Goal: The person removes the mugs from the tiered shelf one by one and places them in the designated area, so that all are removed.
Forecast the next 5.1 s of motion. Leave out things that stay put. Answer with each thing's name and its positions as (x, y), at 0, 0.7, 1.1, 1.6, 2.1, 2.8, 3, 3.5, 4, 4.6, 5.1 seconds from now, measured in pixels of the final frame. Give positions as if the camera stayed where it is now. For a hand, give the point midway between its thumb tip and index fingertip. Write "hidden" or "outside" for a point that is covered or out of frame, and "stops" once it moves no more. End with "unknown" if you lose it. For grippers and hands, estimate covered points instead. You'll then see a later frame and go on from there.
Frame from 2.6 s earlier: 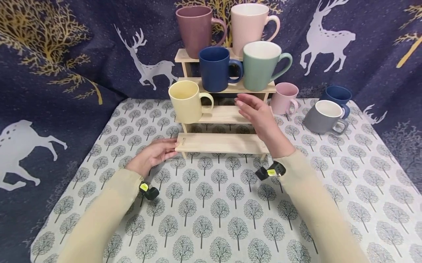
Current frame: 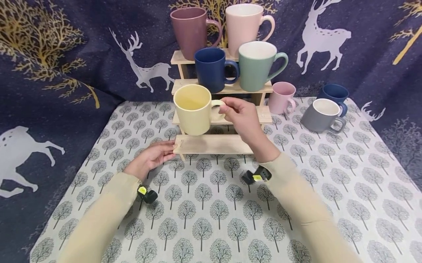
yellow mug: (193, 110) (249, 119) (270, 117) (295, 119) (296, 123) (286, 120) (284, 120) (283, 116) stops
right hand: (219, 105) (276, 116) (297, 116) (323, 121) (321, 127) (307, 125) (305, 124) (301, 120) stops

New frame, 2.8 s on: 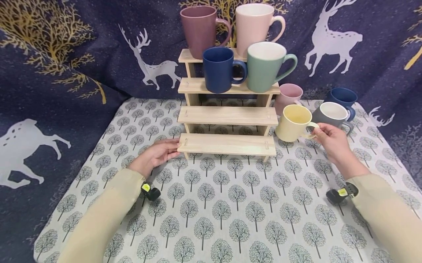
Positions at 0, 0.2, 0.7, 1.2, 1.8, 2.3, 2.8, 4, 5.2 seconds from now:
right hand: (314, 128) (312, 127) (308, 123) (306, 122) (305, 123) (305, 123) (308, 117) (294, 55) (295, 55)

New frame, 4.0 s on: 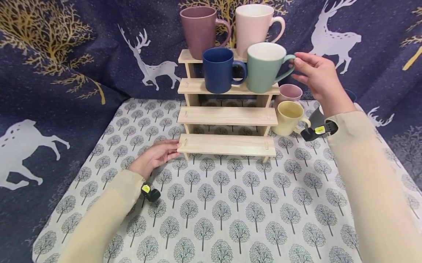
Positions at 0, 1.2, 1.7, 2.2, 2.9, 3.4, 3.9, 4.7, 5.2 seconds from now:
sage green mug: (265, 67) (269, 63) (296, 73) (328, 104) (337, 128) (342, 135) (341, 139) stops
right hand: (293, 55) (294, 55) (326, 69) (365, 102) (373, 131) (375, 138) (372, 142) stops

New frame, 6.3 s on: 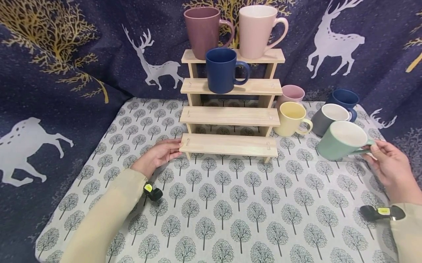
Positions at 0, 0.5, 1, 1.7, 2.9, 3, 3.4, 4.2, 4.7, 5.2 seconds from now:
large navy blue mug: (221, 70) (221, 70) (221, 70) (221, 70) (221, 71) (221, 71) (221, 70) (224, 72) (238, 79) (257, 93)

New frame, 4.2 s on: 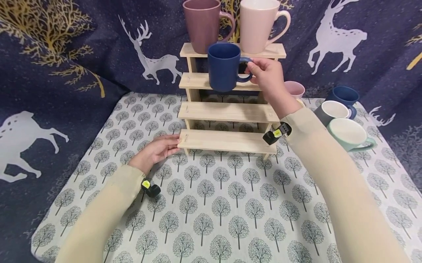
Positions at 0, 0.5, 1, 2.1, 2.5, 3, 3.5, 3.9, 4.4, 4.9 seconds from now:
large navy blue mug: (224, 67) (238, 75) (257, 89) (301, 117) (306, 124) (302, 130) (295, 133) stops
right hand: (246, 63) (264, 72) (284, 86) (332, 119) (335, 129) (327, 136) (319, 141) (317, 142) stops

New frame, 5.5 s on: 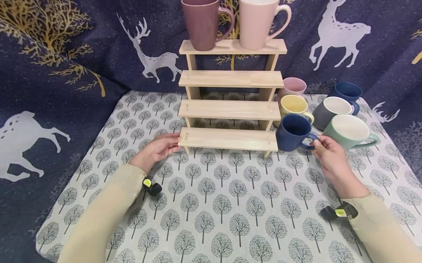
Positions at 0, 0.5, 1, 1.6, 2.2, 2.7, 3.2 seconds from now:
right hand: (314, 140) (313, 139) (319, 137) (324, 91) (302, 49) (293, 23) (284, 9)

